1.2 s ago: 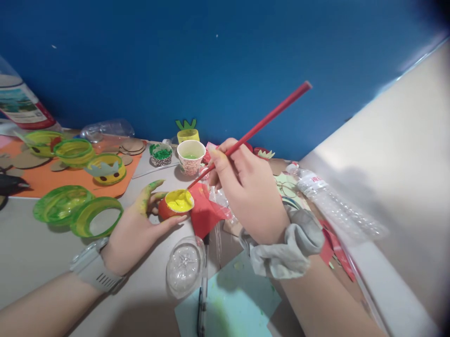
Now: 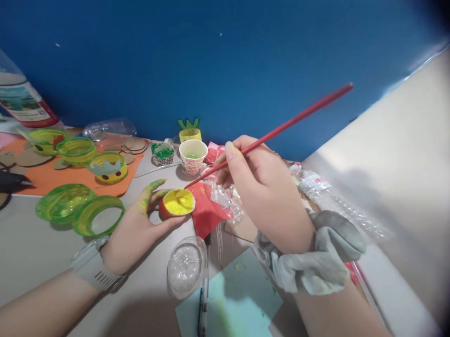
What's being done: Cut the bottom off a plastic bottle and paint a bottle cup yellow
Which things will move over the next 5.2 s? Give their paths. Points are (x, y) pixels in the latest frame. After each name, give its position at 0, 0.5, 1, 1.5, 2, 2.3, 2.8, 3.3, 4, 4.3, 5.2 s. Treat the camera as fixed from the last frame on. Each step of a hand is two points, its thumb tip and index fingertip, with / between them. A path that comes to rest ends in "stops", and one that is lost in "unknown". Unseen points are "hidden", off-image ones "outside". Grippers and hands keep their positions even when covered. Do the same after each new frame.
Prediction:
red paintbrush: (262, 140) (242, 151) (244, 150) (246, 149) (251, 148) (250, 151) (257, 148) (265, 148) (258, 153) (249, 147) (255, 147)
small red cup of yellow paint: (177, 205) (176, 204) (177, 207) (177, 206) (176, 204) (175, 204) (178, 205) (180, 211) (185, 219) (183, 213) (186, 215)
left hand: (187, 212)/(168, 181) (186, 212)/(167, 181) (188, 214)/(170, 182) (188, 214)/(169, 184) (186, 212)/(168, 185) (184, 212)/(168, 184) (186, 216)/(172, 184) (187, 224)/(176, 186) (190, 233)/(182, 192) (190, 228)/(181, 191) (192, 230)/(184, 194)
right hand: (226, 145)/(224, 172) (221, 153)/(217, 171) (224, 153)/(218, 169) (227, 151)/(222, 166) (234, 149)/(228, 164) (233, 157)/(224, 169) (225, 146)/(232, 170) (228, 153)/(235, 169) (227, 155)/(237, 171) (223, 144)/(233, 161) (226, 152)/(224, 162)

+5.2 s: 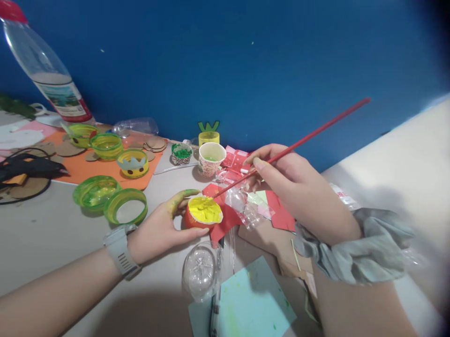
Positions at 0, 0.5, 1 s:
red paintbrush: (283, 154) (299, 162) (315, 143)
small red cup of yellow paint: (204, 213) (197, 201) (192, 204)
left hand: (210, 229)/(202, 193) (206, 215)/(196, 186) (207, 218)/(200, 192)
right hand: (252, 157)/(249, 166) (274, 160)/(262, 168) (257, 150)/(252, 172)

